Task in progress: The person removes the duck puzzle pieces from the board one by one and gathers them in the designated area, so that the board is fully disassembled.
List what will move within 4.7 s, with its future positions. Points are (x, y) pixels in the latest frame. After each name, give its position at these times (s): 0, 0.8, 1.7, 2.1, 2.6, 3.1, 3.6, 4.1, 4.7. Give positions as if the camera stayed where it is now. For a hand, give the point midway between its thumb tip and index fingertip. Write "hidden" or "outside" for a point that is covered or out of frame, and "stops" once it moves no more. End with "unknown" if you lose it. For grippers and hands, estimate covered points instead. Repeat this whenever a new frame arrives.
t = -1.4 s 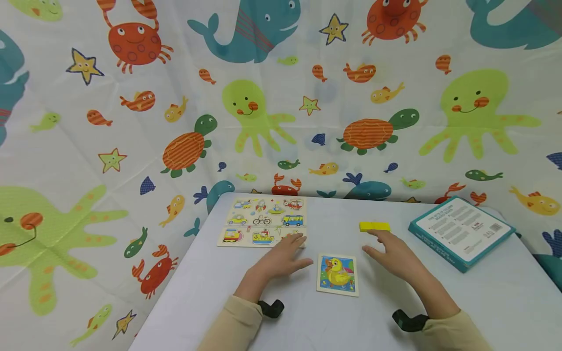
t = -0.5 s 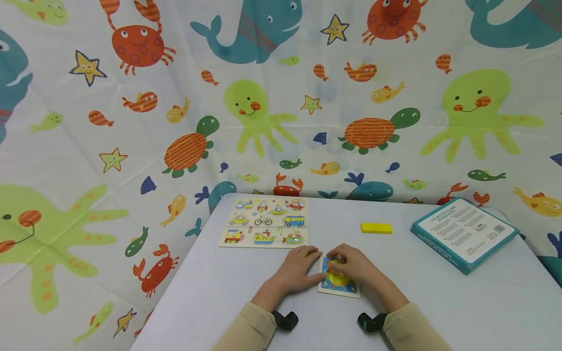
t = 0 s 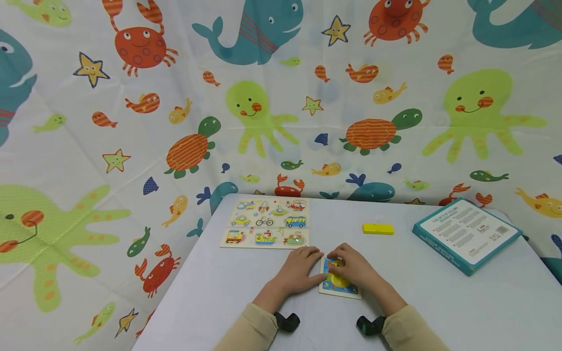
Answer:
blue puzzle piece with orange duck beak: (329, 263) (330, 262) (337, 255) (361, 252) (378, 255) (380, 259) stops
right hand: (323, 265) (323, 265) (333, 257) (359, 252) (376, 256) stops

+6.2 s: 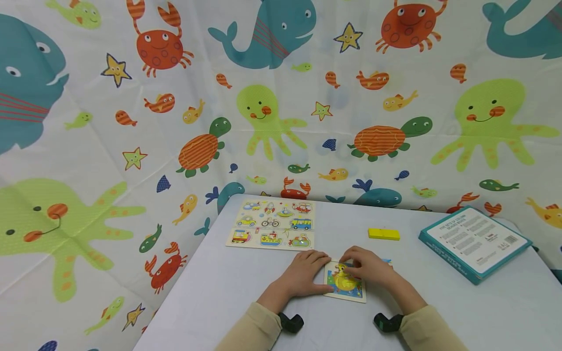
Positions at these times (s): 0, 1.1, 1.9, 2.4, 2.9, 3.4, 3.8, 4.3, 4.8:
yellow duck head puzzle piece: (342, 267) (342, 267) (342, 267) (341, 265) (342, 266) (342, 265) (343, 263) (361, 256) (391, 257)
right hand: (337, 269) (334, 273) (334, 271) (336, 266) (336, 264) (338, 261) (338, 259) (357, 251) (386, 252)

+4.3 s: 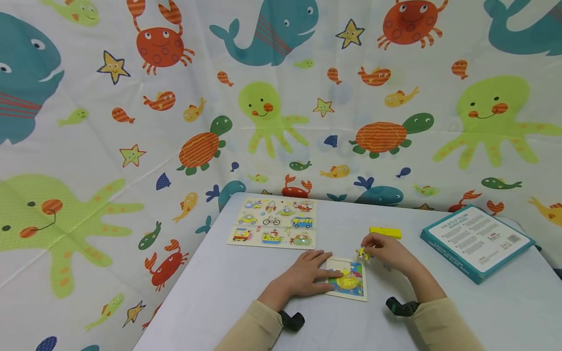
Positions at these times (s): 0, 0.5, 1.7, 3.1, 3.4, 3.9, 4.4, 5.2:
yellow duck head puzzle piece: (363, 254) (393, 256) (408, 264) hidden (410, 264) stops
right hand: (358, 249) (388, 251) (404, 261) (358, 258) (349, 263) (347, 270) stops

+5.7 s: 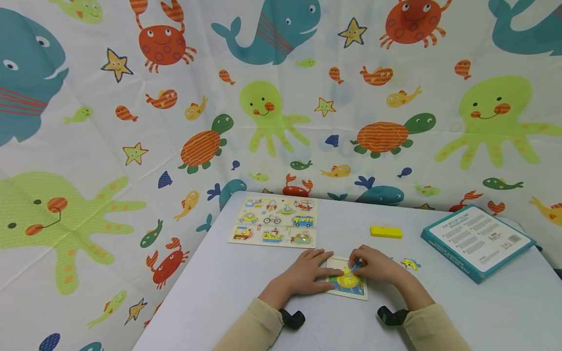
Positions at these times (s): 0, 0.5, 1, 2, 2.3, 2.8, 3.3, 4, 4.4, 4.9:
blue corner puzzle piece with pink patch: (357, 266) (356, 266) (366, 261) (422, 260) (429, 263) stops
right hand: (348, 271) (349, 266) (360, 255) (420, 253) (425, 258) (422, 259) (420, 258) (379, 251) (351, 262) (330, 268)

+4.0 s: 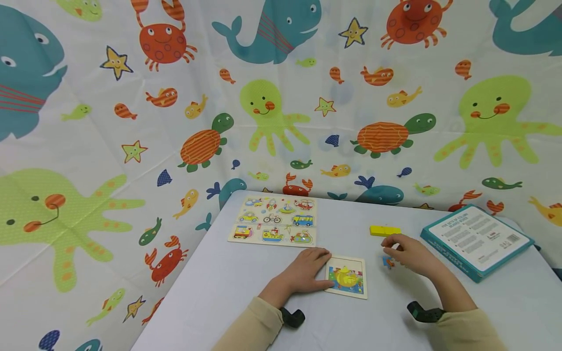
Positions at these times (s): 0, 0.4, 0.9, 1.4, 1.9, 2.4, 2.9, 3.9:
blue and yellow edge puzzle piece: (335, 274) (335, 274) (335, 274) (334, 273) (334, 273) (334, 273) (334, 272) (367, 264)
right hand: (379, 251) (350, 262) (329, 267) (328, 269) (329, 273) (330, 271) (331, 268) (363, 260)

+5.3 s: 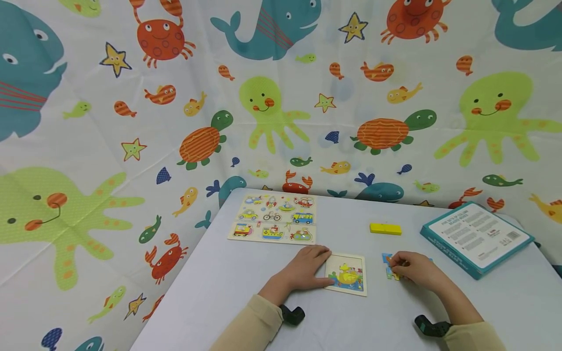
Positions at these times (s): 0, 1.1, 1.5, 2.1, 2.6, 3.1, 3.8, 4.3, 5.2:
right hand: (388, 271) (342, 265) (339, 268) (340, 271) (341, 269) (341, 263) stops

